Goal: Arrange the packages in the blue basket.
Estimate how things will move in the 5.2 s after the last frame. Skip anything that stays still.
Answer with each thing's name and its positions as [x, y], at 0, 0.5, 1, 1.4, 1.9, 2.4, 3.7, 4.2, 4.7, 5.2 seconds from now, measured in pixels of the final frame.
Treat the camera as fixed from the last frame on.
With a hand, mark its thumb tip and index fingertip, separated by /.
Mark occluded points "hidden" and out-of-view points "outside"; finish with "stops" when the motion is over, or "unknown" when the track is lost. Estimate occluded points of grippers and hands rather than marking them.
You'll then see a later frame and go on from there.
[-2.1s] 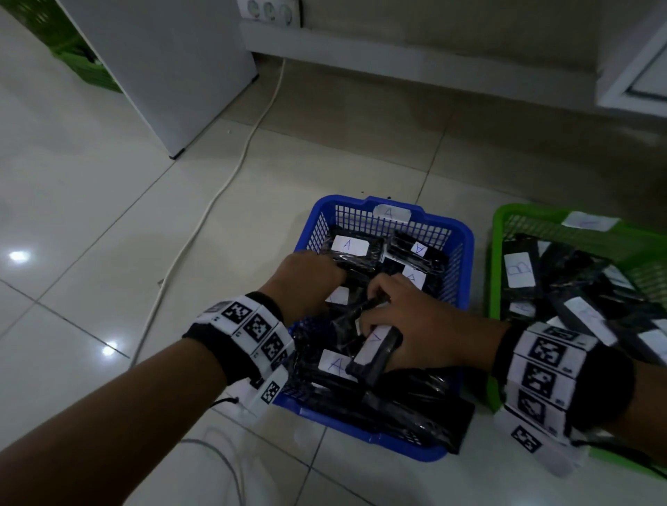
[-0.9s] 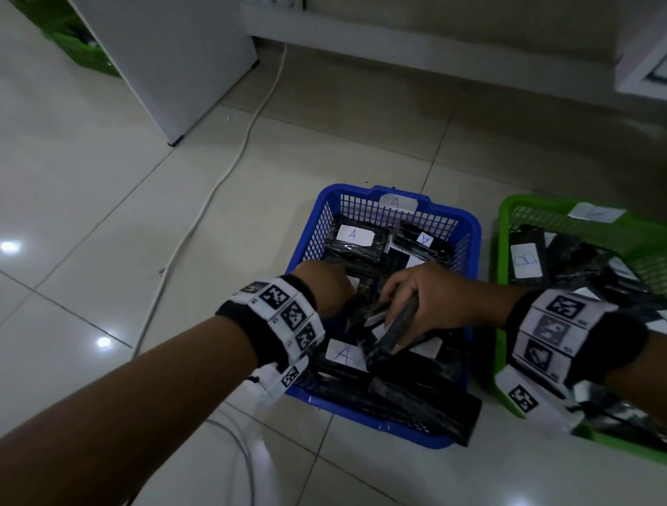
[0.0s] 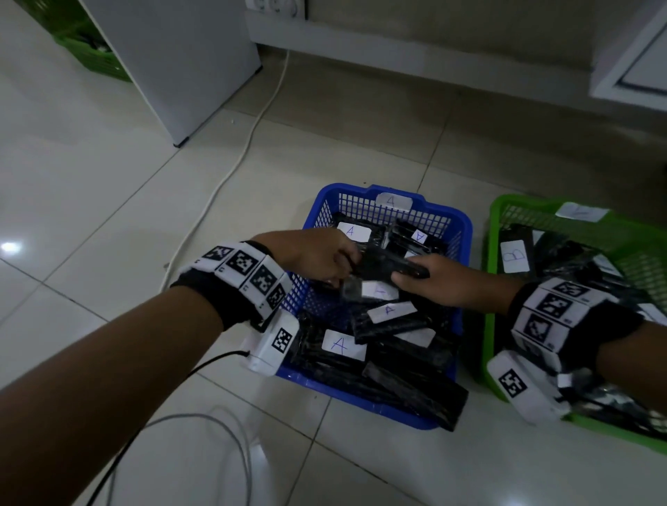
black wrapped package labeled A: [391, 265] [411, 250] [401, 257] [392, 240] [359, 232] [365, 228] [356, 219] stops
black wrapped package labeled A: [417, 338] [417, 338] [417, 338] [417, 338] [417, 338] [405, 328] [430, 262] [409, 253] [401, 256] [412, 261]
black wrapped package labeled A: [392, 316] [392, 316] [392, 316] [392, 316] [392, 316] [392, 316] [360, 256] [359, 255] [368, 258] [348, 256]
black wrapped package labeled A: [373, 291] [346, 271] [357, 273] [345, 272] [345, 272] [345, 272] hidden hidden hidden hidden
left hand: [345, 269]/[359, 275] [314, 256]/[333, 241] [332, 269]/[350, 269] [381, 216]/[382, 220] [346, 244]/[353, 213] [368, 246]/[364, 218] [332, 293]/[353, 232] [345, 290]/[355, 253] [346, 268]/[367, 260] [361, 343]/[389, 313]
right hand: [391, 277]/[407, 290] [415, 255]/[412, 252] [409, 259]/[408, 251] [396, 250]/[397, 234] [394, 260]/[394, 233] [402, 346]/[425, 325] [430, 289]/[427, 268] [415, 273]/[414, 257] [412, 280]/[404, 263] [390, 350]/[405, 332]

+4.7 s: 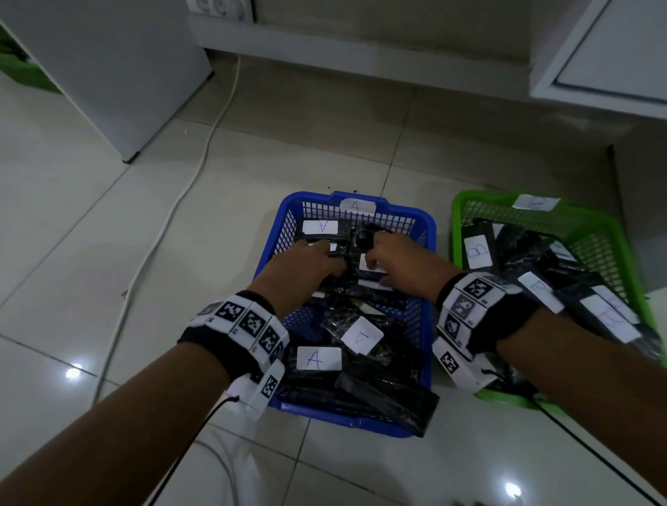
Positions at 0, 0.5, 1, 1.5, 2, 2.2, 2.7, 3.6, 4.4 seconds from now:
black wrapped package labeled A: [317, 360] [317, 360] [317, 360] [317, 360] [317, 360] [317, 360] [317, 360] [296, 341] [295, 341]
black wrapped package labeled A: [389, 394] [389, 394] [389, 394] [362, 371] [352, 313] [314, 307] [312, 312] [319, 306] [319, 306]
black wrapped package labeled A: [336, 267] [314, 267] stops
black wrapped package labeled A: [361, 336] [362, 334] [337, 321] [308, 318] [302, 334] [302, 334] hidden hidden hidden
left hand: [315, 279]/[336, 268] [335, 355]/[362, 321] [327, 342]/[335, 299] [296, 346]/[298, 297] [335, 310]/[327, 300] [298, 304]/[292, 286] [286, 315]/[297, 282] [289, 302]/[307, 314] [291, 305]/[310, 314]
right hand: [382, 284]/[373, 268] [364, 361]/[379, 339] [362, 369]/[381, 354] [376, 394]/[352, 352] [354, 296]/[344, 303] [369, 315]/[370, 303] [339, 411]/[341, 387] [376, 315]/[387, 323] [373, 311]/[372, 307]

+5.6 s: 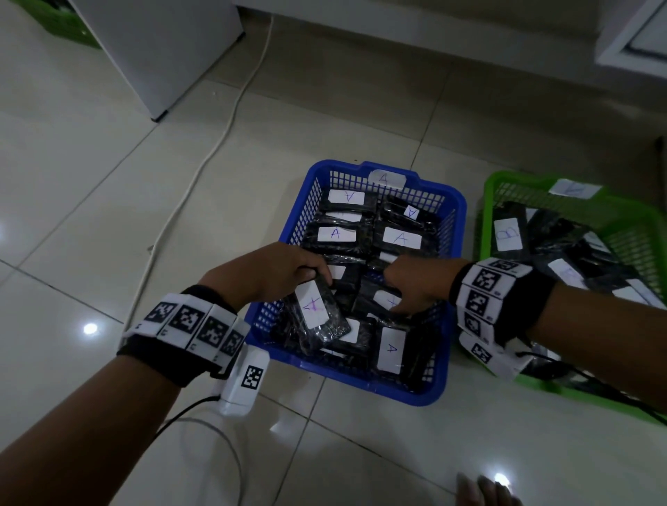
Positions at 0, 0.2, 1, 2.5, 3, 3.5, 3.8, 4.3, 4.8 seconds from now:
black wrapped package labeled A: [316, 308] [316, 308] [315, 307] [317, 306] [323, 301] [329, 275] [331, 266] [337, 277] [308, 203]
black wrapped package labeled A: hidden hidden hidden hidden [419, 337] [414, 332] [399, 295] [400, 271] [394, 286]
black wrapped package labeled A: [382, 300] [381, 297] [384, 296] [386, 282] [378, 281] [386, 283] stops
left hand: [313, 272]/[330, 283] [313, 271]/[331, 283] [311, 273]/[327, 282] [313, 269]/[330, 278] [310, 265]/[330, 269] [301, 255]/[311, 252] [300, 244]/[313, 242] [344, 295]/[337, 254] [315, 214]/[317, 182]
right hand: [388, 312]/[408, 296] [386, 308]/[404, 284] [385, 299]/[411, 285] [399, 297]/[397, 269] [402, 305]/[394, 281] [412, 352]/[419, 313] [402, 300]/[389, 285] [405, 259]/[393, 243] [403, 268]/[379, 257]

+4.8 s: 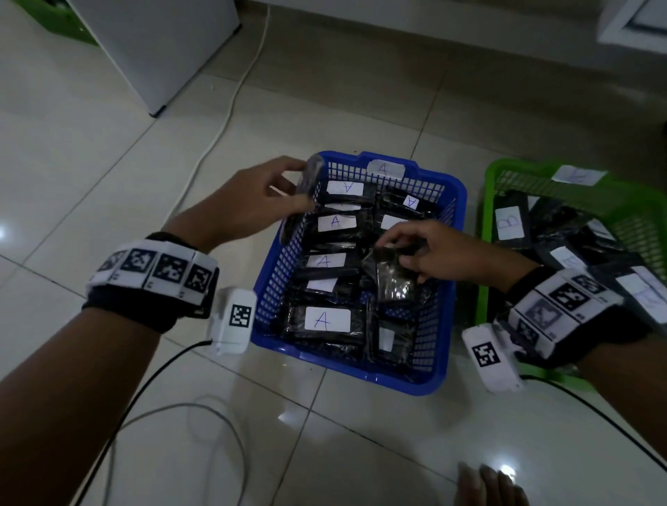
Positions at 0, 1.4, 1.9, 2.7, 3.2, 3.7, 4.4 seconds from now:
black wrapped package labeled A: [304, 193] [338, 269] [323, 283] [324, 268] stops
black wrapped package labeled A: [324, 286] hidden hidden [316, 316] hidden hidden [317, 306]
black wrapped package labeled A: [389, 340] [383, 345] [402, 321] [389, 318] [388, 332] [390, 338] [390, 338]
left hand: [313, 205]/[314, 172] [343, 288]/[336, 297] [311, 313]/[323, 268] [307, 345]/[310, 296] [356, 343]/[360, 318] [362, 348]/[351, 324] [335, 266]/[332, 240]
right hand: [402, 258]/[378, 248] [359, 332]/[370, 306] [395, 308]/[380, 295] [383, 303]/[372, 293] [387, 329]/[382, 309] [389, 309]/[388, 270] [399, 272]/[390, 261]

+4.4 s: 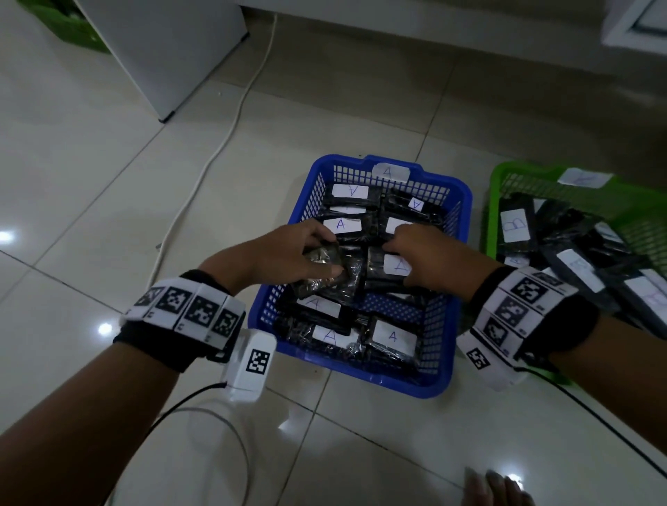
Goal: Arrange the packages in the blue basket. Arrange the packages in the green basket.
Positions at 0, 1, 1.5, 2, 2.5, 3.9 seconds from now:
black wrapped package labeled A: [322, 308] [322, 308] [338, 308] [388, 297] [415, 299] [399, 307]
black wrapped package labeled A: hidden [391, 282] [392, 258] [398, 263] [398, 256] [404, 262]
left hand: [341, 268]/[338, 242] [324, 303]/[340, 256] [338, 329]/[333, 301] [366, 318]/[365, 306] [406, 329]/[388, 321] [333, 286]/[351, 249]
right hand: [405, 275]/[395, 263] [395, 297]/[402, 279] [405, 267]/[410, 259] [404, 259]/[407, 252] [410, 250]/[412, 240] [408, 349]/[405, 326]

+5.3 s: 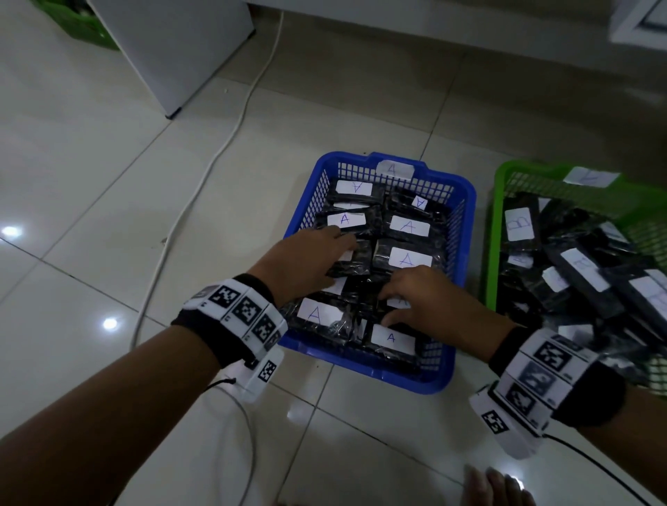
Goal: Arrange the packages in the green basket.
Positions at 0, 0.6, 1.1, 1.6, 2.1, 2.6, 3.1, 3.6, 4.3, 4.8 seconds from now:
black wrapped package labeled A: [348, 258] [341, 281] [327, 277] hidden hidden hidden hidden hidden hidden hidden
bunch of black wrapped packages labeled B: hidden hidden [562, 222] [562, 222] [562, 222] [575, 223] [579, 229] [578, 225] [556, 200] [542, 213]
left hand: [330, 284]/[350, 249] [339, 301]/[349, 261] [354, 198]/[350, 198] [578, 152]/[556, 158] [574, 180]/[557, 191] [566, 221]/[563, 193] [555, 240]/[536, 229] [568, 235]/[547, 212] [620, 170]/[547, 155] [547, 229]/[574, 181]
right hand: [380, 325]/[378, 303] [382, 328]/[382, 306] [407, 288]/[414, 272] [659, 280]/[654, 268] [650, 233]/[639, 227] [617, 245]/[606, 212] [631, 282]/[633, 251] [615, 261]/[597, 220] [609, 227]/[595, 237] [576, 229]/[588, 251]

